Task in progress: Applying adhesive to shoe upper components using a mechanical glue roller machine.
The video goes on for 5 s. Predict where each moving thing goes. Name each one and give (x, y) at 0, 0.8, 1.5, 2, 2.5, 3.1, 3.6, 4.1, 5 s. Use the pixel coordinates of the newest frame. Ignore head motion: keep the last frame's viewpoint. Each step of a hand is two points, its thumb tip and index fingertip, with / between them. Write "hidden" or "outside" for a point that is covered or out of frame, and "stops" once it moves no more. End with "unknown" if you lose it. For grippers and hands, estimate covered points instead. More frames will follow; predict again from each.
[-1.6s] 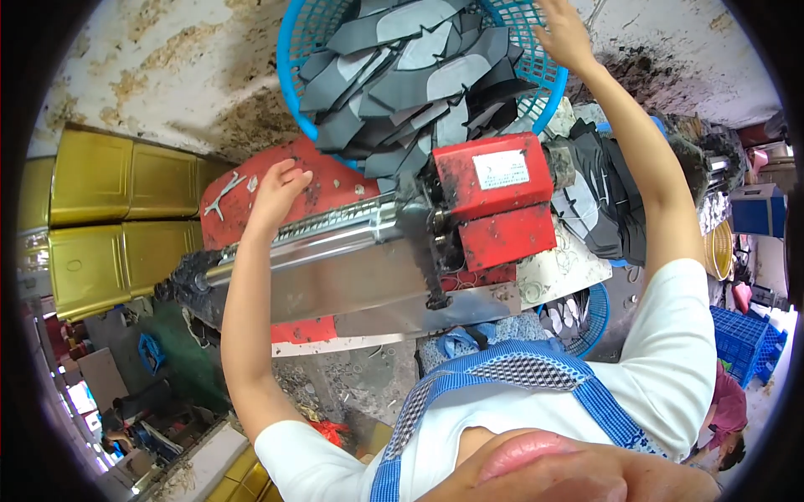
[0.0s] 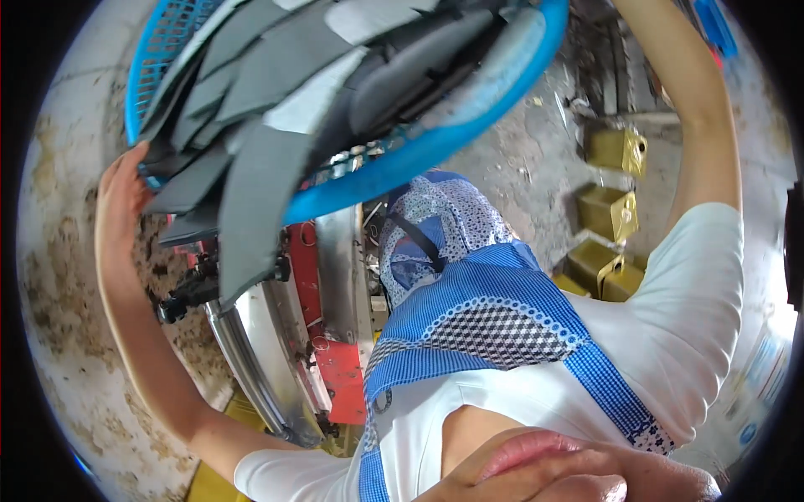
round blue basket of grey shoe pieces: (345, 82) (481, 162) (423, 116) (429, 115) (423, 104) stops
bundle of grey and white shoe pieces: (246, 66) (246, 66) (246, 66) (246, 66) (246, 66) (246, 66) (254, 64) (256, 80) (500, 147)
left hand: (140, 149)/(149, 152) (411, 164)/(412, 171) (339, 125)/(333, 129) (354, 139)/(339, 148) (436, 205)/(448, 209) (406, 200)/(412, 196) (283, 101)/(294, 100) (259, 110)/(274, 102) (486, 160)/(474, 160)
right hand: outside (544, 200)/(544, 204) (469, 145)/(471, 153) (468, 147)/(470, 151) (447, 234)/(448, 224) (430, 203)/(419, 206) (268, 40)/(272, 25) (265, 85)/(254, 65) (516, 164)/(514, 145)

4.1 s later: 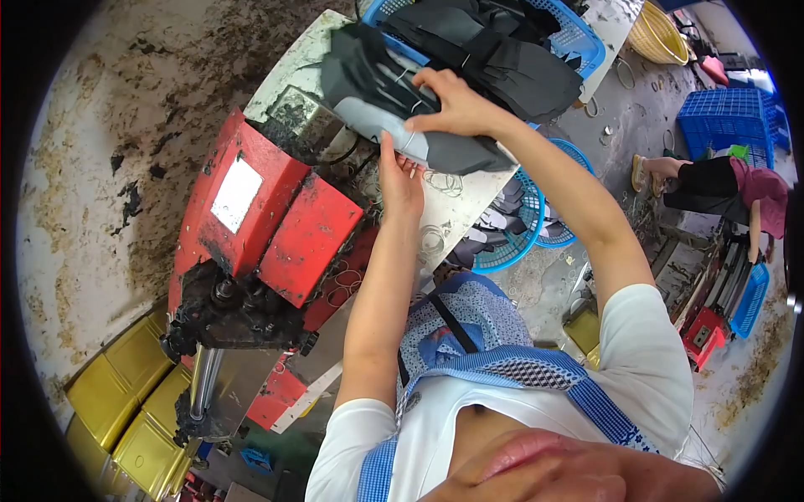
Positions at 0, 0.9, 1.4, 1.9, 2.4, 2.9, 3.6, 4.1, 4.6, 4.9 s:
round blue basket of grey shoe pieces: (502, 220) (502, 220) (502, 220) (502, 220) (497, 217) (490, 211) (488, 197) (469, 191) (474, 195) (485, 211)
bundle of grey and white shoe pieces: (408, 110) (522, 303) (492, 239) (487, 250) (490, 262) (499, 250) (508, 228) (473, 234) (477, 237) (476, 230)
left hand: (383, 137)/(399, 135) (507, 311)/(496, 298) (487, 243)/(477, 234) (483, 255)/(461, 245) (461, 238)/(452, 238) (430, 238)/(427, 240) (436, 230)/(434, 230) (400, 207)/(395, 204) (409, 216)/(399, 210) (442, 265)/(444, 270)
right hand: (413, 127)/(417, 87) (523, 325)/(532, 307) (503, 257)/(511, 251) (503, 266)/(511, 266) (517, 253)/(520, 263) (532, 236)/(538, 246) (532, 223)/(538, 228) (488, 245)/(489, 249) (496, 249)/(494, 255) (463, 292)/(461, 289)

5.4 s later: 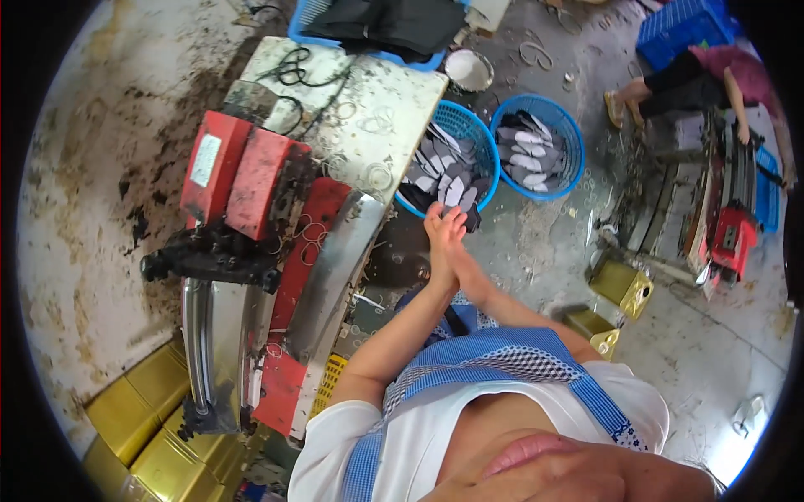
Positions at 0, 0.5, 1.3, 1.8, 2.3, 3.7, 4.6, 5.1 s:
thick bundle of black shoe pieces: (389, 25) (383, 25) (425, 109) (462, 109) (375, 112) (328, 78) stops
bundle of black shoe pieces with white stamp: hidden hidden hidden hidden (399, 11) (435, 30) (384, 139) (338, 124)
white rubber band: hidden hidden hidden hidden hidden (428, 20) (429, 90) (409, 134)
left hand: (446, 218)/(453, 209) (384, 272)/(383, 263) (454, 120)/(421, 105) (478, 206)/(446, 172) (337, 325)/(303, 303) (377, 192)/(362, 174) (331, 163)/(351, 173) (360, 154)/(351, 135)
right hand: (442, 252)/(447, 218) (408, 35)/(387, 14) (499, 114)/(479, 115) (511, 101)/(497, 80) (408, 85)/(407, 68) (441, 30)/(435, 17) (475, 87)/(451, 66) (413, 59)/(405, 34)

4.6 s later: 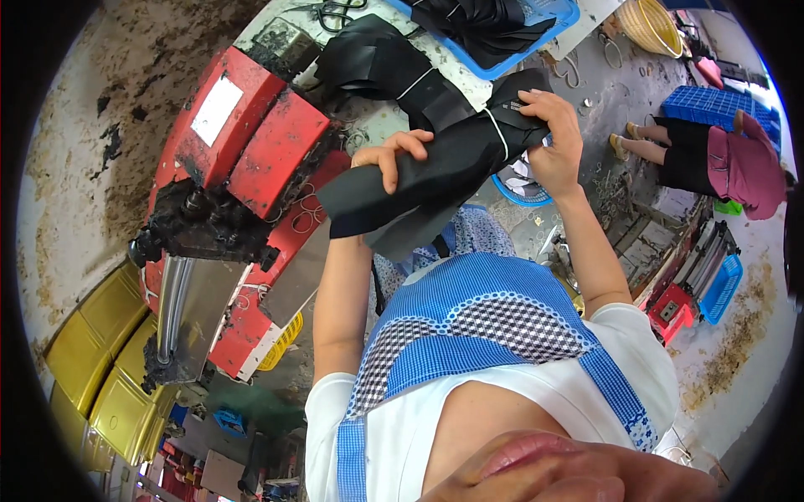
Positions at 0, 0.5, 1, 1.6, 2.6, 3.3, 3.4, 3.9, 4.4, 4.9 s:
bundle of black shoe pieces with white stamp: (440, 169) (390, 123) (357, 193) (367, 206) (359, 192) (333, 313) (334, 337) (322, 382) (300, 368) (295, 284)
loose bundle of black shoe pieces: (477, 23) (477, 23) outside outside (405, 50) (432, 70) stops
white rubber band: (498, 132) (455, 158) (412, 215) (419, 227) (422, 207) (387, 298) (375, 322) (319, 364) hidden hidden
left hand: (375, 172)/(391, 186) (399, 160)/(395, 133) (364, 227)/(353, 203) (372, 238)/(354, 212) (356, 213)/(355, 182) (362, 294)/(364, 273) (348, 317)/(351, 298) (312, 381)/(310, 367) (292, 361)/(290, 343) (293, 313)/(292, 311)
right hand: (531, 133)/(525, 110) (477, 62)/(478, 29) (470, 26)/outside (492, 14)/outside (470, 52)/(470, 37) (389, 282)/(383, 276) (371, 307)/(370, 302) (331, 364)/(339, 362) (308, 345)/(295, 318) (333, 238)/(319, 210)

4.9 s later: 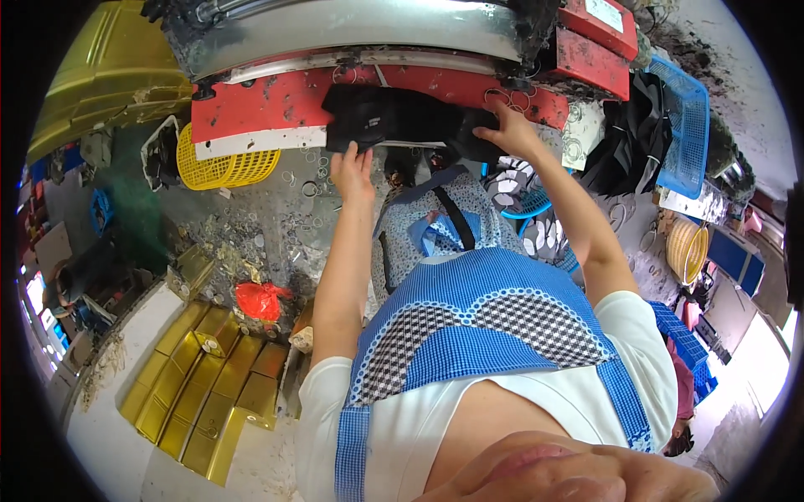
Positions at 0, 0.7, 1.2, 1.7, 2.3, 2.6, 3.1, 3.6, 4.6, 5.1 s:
left hand: (352, 144)/(346, 142) (420, 253)/(410, 246) (437, 285)/(436, 282) (441, 282)/(441, 279) (453, 274)/(452, 271) (454, 271)/(453, 267) (453, 272)/(452, 269) (452, 274)/(452, 271) (440, 280)/(440, 277) (430, 278)/(426, 272)
right hand: (482, 134)/(489, 107) outside outside outside unknown

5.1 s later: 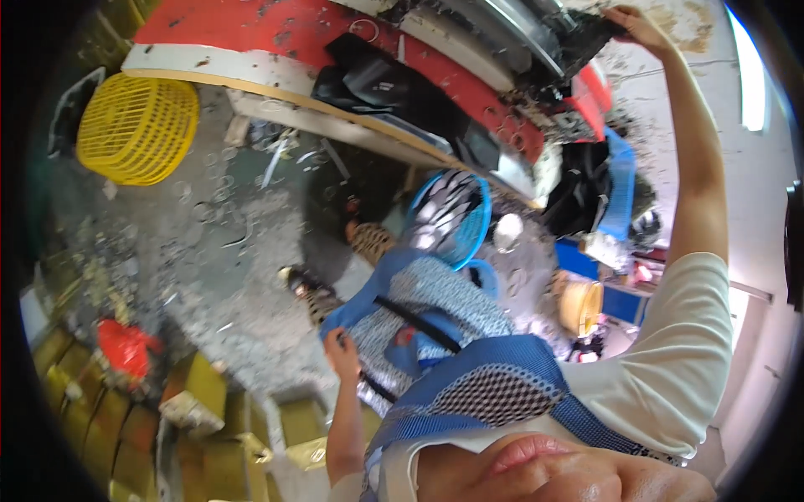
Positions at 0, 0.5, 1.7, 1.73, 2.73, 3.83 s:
single black shoe piece with white stamp: hidden hidden (530, 57) (532, 40) (519, 63) (464, 19)
black roller adjustment knob: (616, 23) hidden (632, 24) stops
small black feed plate knob: hidden hidden (588, 83) (588, 83) hidden (494, 131)
left hand: (348, 340)/(343, 332) (383, 195)/(379, 185) (501, 85)/(486, 84) (501, 67)/(486, 74) (544, 27)/(518, 30) (467, 14)/(461, 34)
right hand: (605, 10)/(606, 16) (626, 104)/(621, 119) (582, 36)/(582, 30) (581, 15)/(582, 11) outside (521, 114)/(499, 108)

